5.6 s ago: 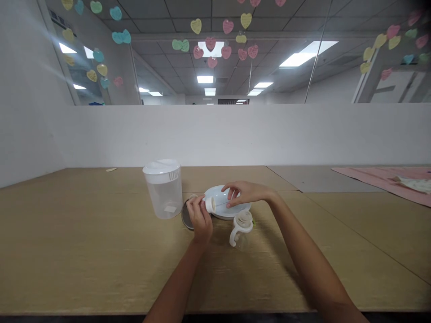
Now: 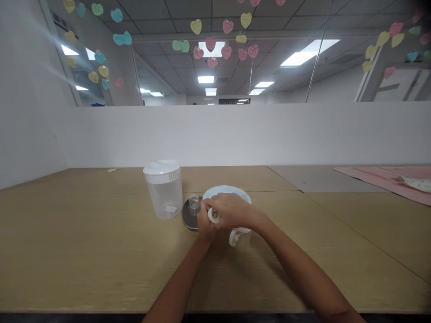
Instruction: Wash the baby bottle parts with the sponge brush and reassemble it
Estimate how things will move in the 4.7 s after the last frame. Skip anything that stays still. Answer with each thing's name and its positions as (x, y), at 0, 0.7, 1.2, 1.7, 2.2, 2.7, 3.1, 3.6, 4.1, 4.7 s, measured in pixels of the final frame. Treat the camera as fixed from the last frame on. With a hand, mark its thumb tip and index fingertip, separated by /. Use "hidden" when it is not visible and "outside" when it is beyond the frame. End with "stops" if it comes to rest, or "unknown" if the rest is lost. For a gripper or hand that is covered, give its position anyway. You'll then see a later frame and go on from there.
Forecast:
white bottle collar ring: (213, 215) (235, 185) (237, 206) (235, 214) (238, 216) (237, 215) (237, 214) stops
clear silicone nipple: (215, 214) (234, 178) (236, 198) (237, 207) (236, 207) (236, 207) (236, 207) (238, 208) stops
clear baby bottle with white handles: (241, 237) (242, 227) (237, 226) stops
left hand: (222, 214)/(212, 202) (242, 235)/(234, 221) (228, 227)/(222, 228) (230, 227)/(227, 224) (239, 235)/(230, 222) (238, 234)/(227, 223) (238, 234)/(228, 224) (238, 233)/(228, 225) (238, 233)/(230, 222) (198, 207)/(196, 199)
right hand: (213, 223)/(210, 213) (231, 190)/(233, 180) (241, 212)/(237, 199) (241, 221)/(235, 208) (228, 214)/(233, 209) (236, 208)/(228, 199) (233, 202)/(230, 204) (236, 214)/(232, 207) (230, 213)/(238, 211) (231, 217)/(240, 205)

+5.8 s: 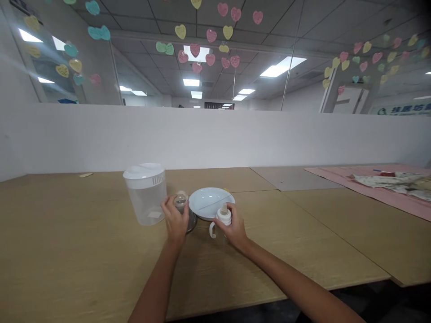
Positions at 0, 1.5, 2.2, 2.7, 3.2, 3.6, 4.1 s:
clear dome bottle cap: (181, 201) (226, 212) (223, 212) (225, 210) (226, 207) (227, 204) hidden
left hand: (187, 204)/(177, 195) (223, 221)/(224, 205) (228, 228)/(220, 203) (230, 228)/(222, 207) (229, 229)/(220, 207) (224, 228)/(217, 208) (224, 228)/(218, 209)
right hand: (216, 220)/(225, 207) (218, 220)/(228, 201) (226, 217)/(227, 202) (226, 212)/(224, 202) unknown

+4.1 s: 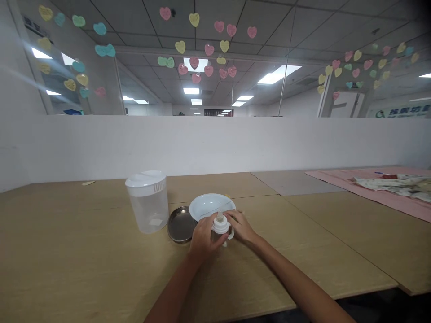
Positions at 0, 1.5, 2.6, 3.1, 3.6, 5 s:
white bottle collar ring: (220, 222) (223, 222) (222, 223) (229, 197) (235, 194) (237, 199)
clear silicone nipple: (220, 216) (223, 217) (219, 217) (231, 189) (239, 188) (231, 195)
right hand: (225, 215)/(220, 215) (223, 231)/(222, 210) (231, 220)/(223, 215) (233, 196)/(227, 203) (242, 193)/(228, 199) (230, 204)/(237, 195)

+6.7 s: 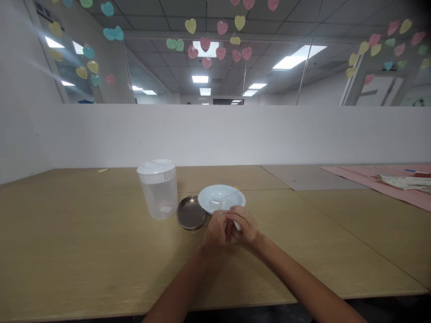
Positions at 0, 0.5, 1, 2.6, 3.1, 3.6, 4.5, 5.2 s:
white bottle collar ring: (237, 225) (239, 227) (250, 213) (227, 208) stops
clear pitcher with white lid: (159, 188) (159, 188) (159, 188) hidden hidden (173, 185) (178, 188) (177, 188)
left hand: (228, 223)/(233, 218) (229, 228)/(234, 221) (215, 218)/(223, 215) unknown
right hand: (231, 223)/(227, 217) (232, 226)/(230, 221) (239, 210)/(246, 206) (232, 203)/(235, 205) (236, 202)/(236, 207) (237, 202)/(235, 208) (237, 203)/(235, 209) (246, 205)/(242, 217)

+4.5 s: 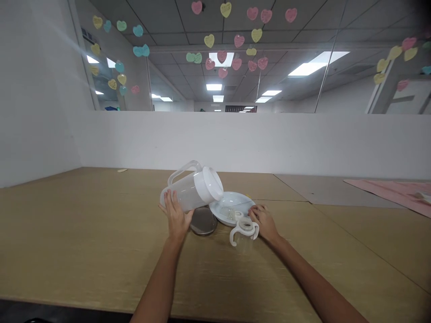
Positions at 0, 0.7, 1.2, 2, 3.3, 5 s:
clear pitcher with white lid: (193, 191) (191, 192) (191, 193) (208, 193) (196, 186) (173, 191)
left hand: (195, 205)/(175, 190) (192, 206)/(174, 192) (193, 207)/(176, 192) (205, 212)/(182, 192) (201, 206)/(173, 194) (189, 202)/(157, 201)
right hand: (250, 211)/(248, 217) (260, 214)/(255, 226) (250, 219)/(254, 231) (250, 218)/(255, 231) (249, 217)/(254, 231) (260, 206)/(257, 217)

